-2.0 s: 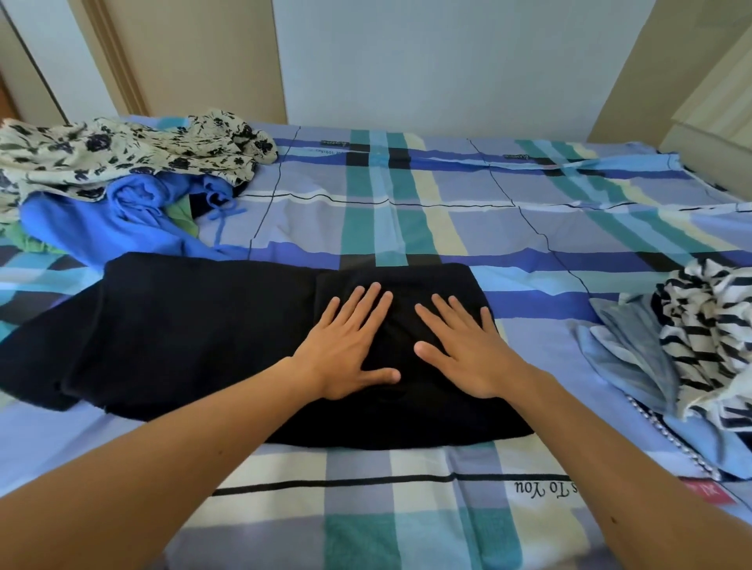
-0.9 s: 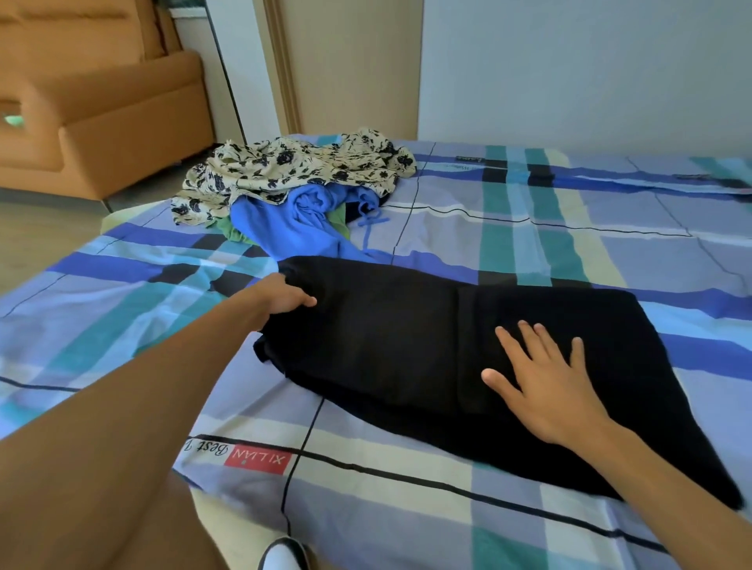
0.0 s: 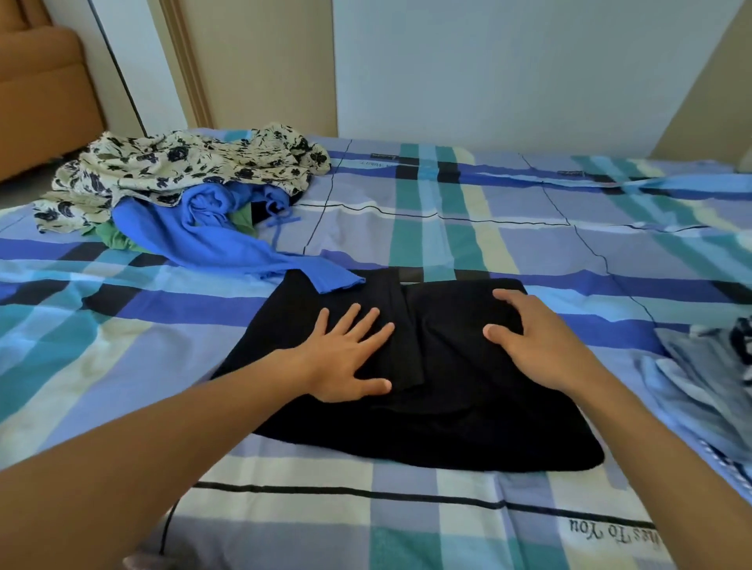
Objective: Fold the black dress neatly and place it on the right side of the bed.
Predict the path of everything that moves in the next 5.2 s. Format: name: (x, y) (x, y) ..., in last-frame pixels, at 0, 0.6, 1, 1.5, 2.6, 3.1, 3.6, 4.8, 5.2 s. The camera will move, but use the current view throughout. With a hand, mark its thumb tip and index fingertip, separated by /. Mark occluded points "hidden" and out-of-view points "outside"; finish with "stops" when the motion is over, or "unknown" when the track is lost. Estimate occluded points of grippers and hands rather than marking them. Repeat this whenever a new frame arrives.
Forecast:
black dress: (417, 376) (422, 369) (423, 370) (476, 373) (355, 374) (353, 365) (402, 365) outside outside
left hand: (388, 382)/(392, 322) (354, 293)/(356, 287) (399, 309)/(392, 273) (517, 380)/(498, 357) (380, 309)/(384, 281) (339, 297)/(309, 317) (375, 329)/(363, 321) outside outside
right hand: (484, 325)/(493, 288) (510, 355)/(534, 341) (507, 358)/(521, 353) (584, 335)/(590, 331) (369, 369)/(386, 313) (402, 349)/(415, 316) (442, 339)/(452, 296) outside outside

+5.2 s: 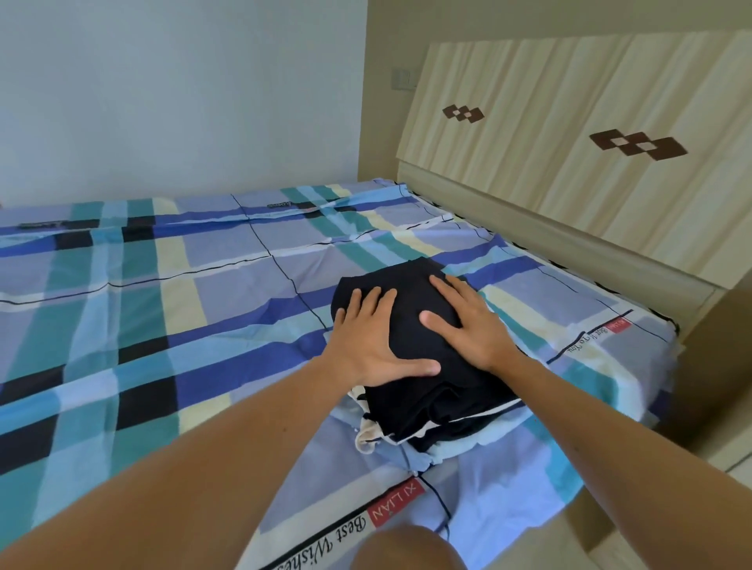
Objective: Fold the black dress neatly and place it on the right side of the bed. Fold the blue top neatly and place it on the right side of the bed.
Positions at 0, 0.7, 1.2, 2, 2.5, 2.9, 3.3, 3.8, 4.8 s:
blue long-sleeved top: outside outside outside outside outside outside (47, 433) (47, 430) (17, 465)
left hand: (440, 366)/(393, 288) (164, 322)/(144, 276) outside outside outside outside outside outside outside
right hand: (424, 310)/(432, 274) (194, 304)/(206, 262) outside outside (107, 297)/(153, 296) outside (124, 321)/(110, 329) (200, 318)/(201, 329) (96, 385)/(69, 385)

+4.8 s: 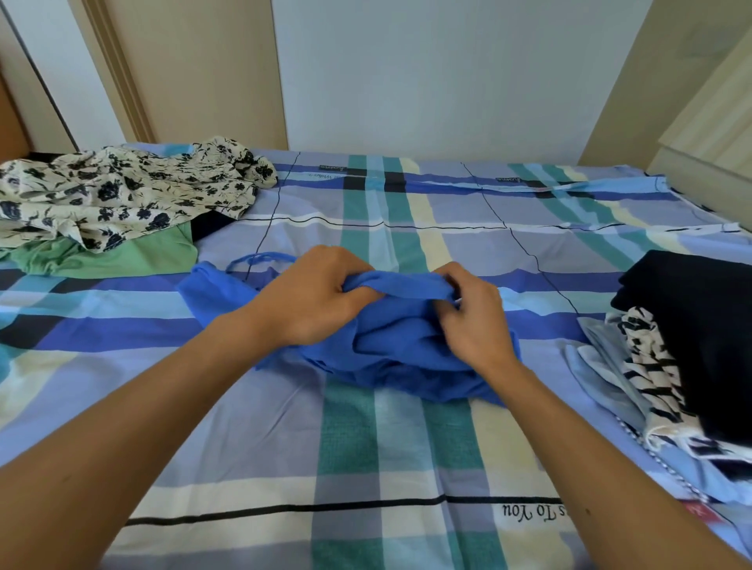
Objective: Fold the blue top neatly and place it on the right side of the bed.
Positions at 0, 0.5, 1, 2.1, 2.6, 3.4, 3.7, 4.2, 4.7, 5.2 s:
blue long-sleeved top: (382, 335) (399, 322) (390, 324) (342, 79) (393, 62) (373, 92) (341, 180) (156, 242) (224, 229) hidden
left hand: (380, 280)/(335, 297) (288, 256)/(302, 262) (318, 246)/(295, 265) outside outside outside outside outside outside unknown
right hand: (443, 298)/(432, 292) (549, 271)/(531, 262) (536, 282)/(531, 284) outside outside outside outside (134, 354)/(202, 207) (446, 92)/(441, 123) unknown

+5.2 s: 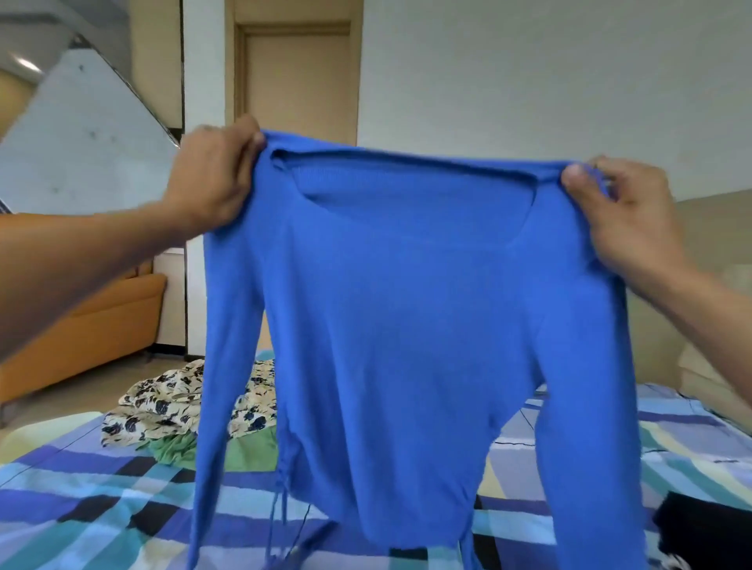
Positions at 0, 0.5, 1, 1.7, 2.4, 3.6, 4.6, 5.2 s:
blue long-sleeved top: (399, 347) (392, 488) outside outside outside outside outside outside
left hand: (258, 133)/(248, 154) (316, 323)/(283, 329) (330, 437)/(321, 425) (442, 554)/(434, 525) (553, 569)/(501, 474) (310, 480)/(306, 482) (235, 539)/(221, 541) (185, 520)/(175, 517)
right hand: (567, 161)/(593, 205) (468, 344)/(469, 363) (428, 447)/(437, 444) (543, 539)/(543, 545) (494, 476)/(486, 472) (448, 506)/(466, 490) (320, 538)/(323, 506) (293, 556)/(302, 524)

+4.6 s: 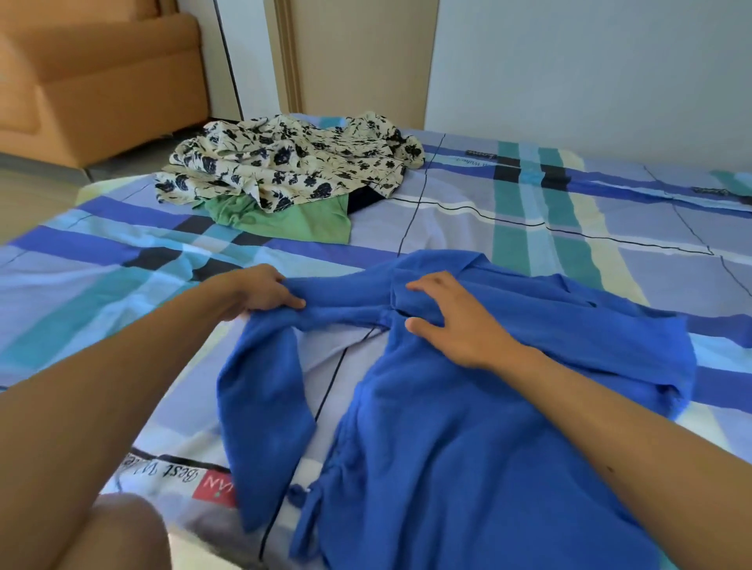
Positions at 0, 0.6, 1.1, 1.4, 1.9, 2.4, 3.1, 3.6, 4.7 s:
blue long-sleeved top: (482, 411) (484, 407) (491, 406) (483, 404) (494, 434) (484, 427) (476, 416) (478, 390) (508, 351)
left hand: (305, 306)/(290, 306) (242, 280)/(228, 276) (203, 272)/(159, 268) (317, 222)/(317, 240) (473, 211)/(480, 223) (408, 291)/(420, 273) (455, 291)/(434, 241) (447, 218)/(433, 190) (353, 402)/(367, 380)
right hand: (407, 320)/(409, 286) (372, 331)/(381, 301) (363, 326)/(389, 282) (284, 257)/(305, 250) (417, 261)/(435, 250) (596, 268)/(600, 272) (595, 332)/(639, 288) (595, 251)/(630, 208) (685, 486)/(701, 466)

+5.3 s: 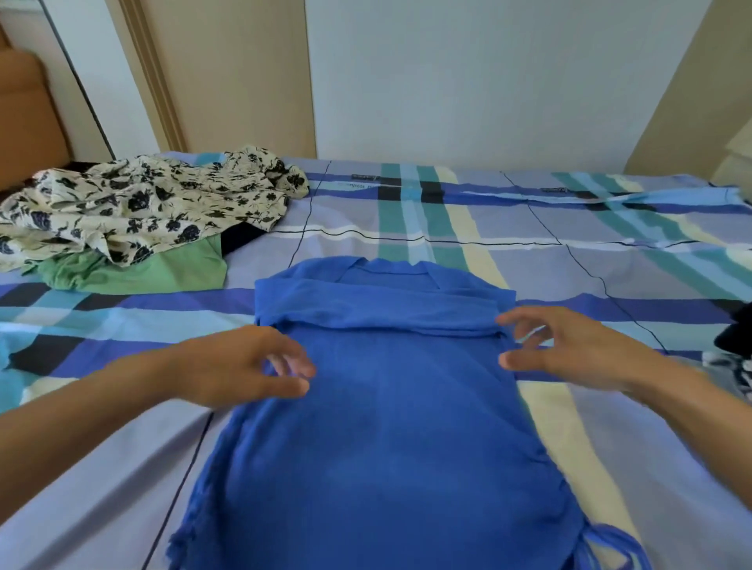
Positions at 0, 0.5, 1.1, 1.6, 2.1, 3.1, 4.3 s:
blue long-sleeved top: (388, 423) (383, 397) (394, 475) (396, 515) (399, 465) (334, 509) (270, 512)
left hand: (306, 386)/(314, 380) (331, 310)/(322, 268) (264, 431)/(268, 407) (297, 391)/(294, 360) (275, 349)/(264, 334) (414, 373)/(416, 393) (343, 412)/(333, 360)
right hand: (496, 360)/(491, 325) (443, 313)/(459, 281) (524, 457)/(532, 433) (503, 392)/(519, 359) (510, 373)/(524, 350) (479, 428)/(423, 349) (297, 568)/(312, 463)

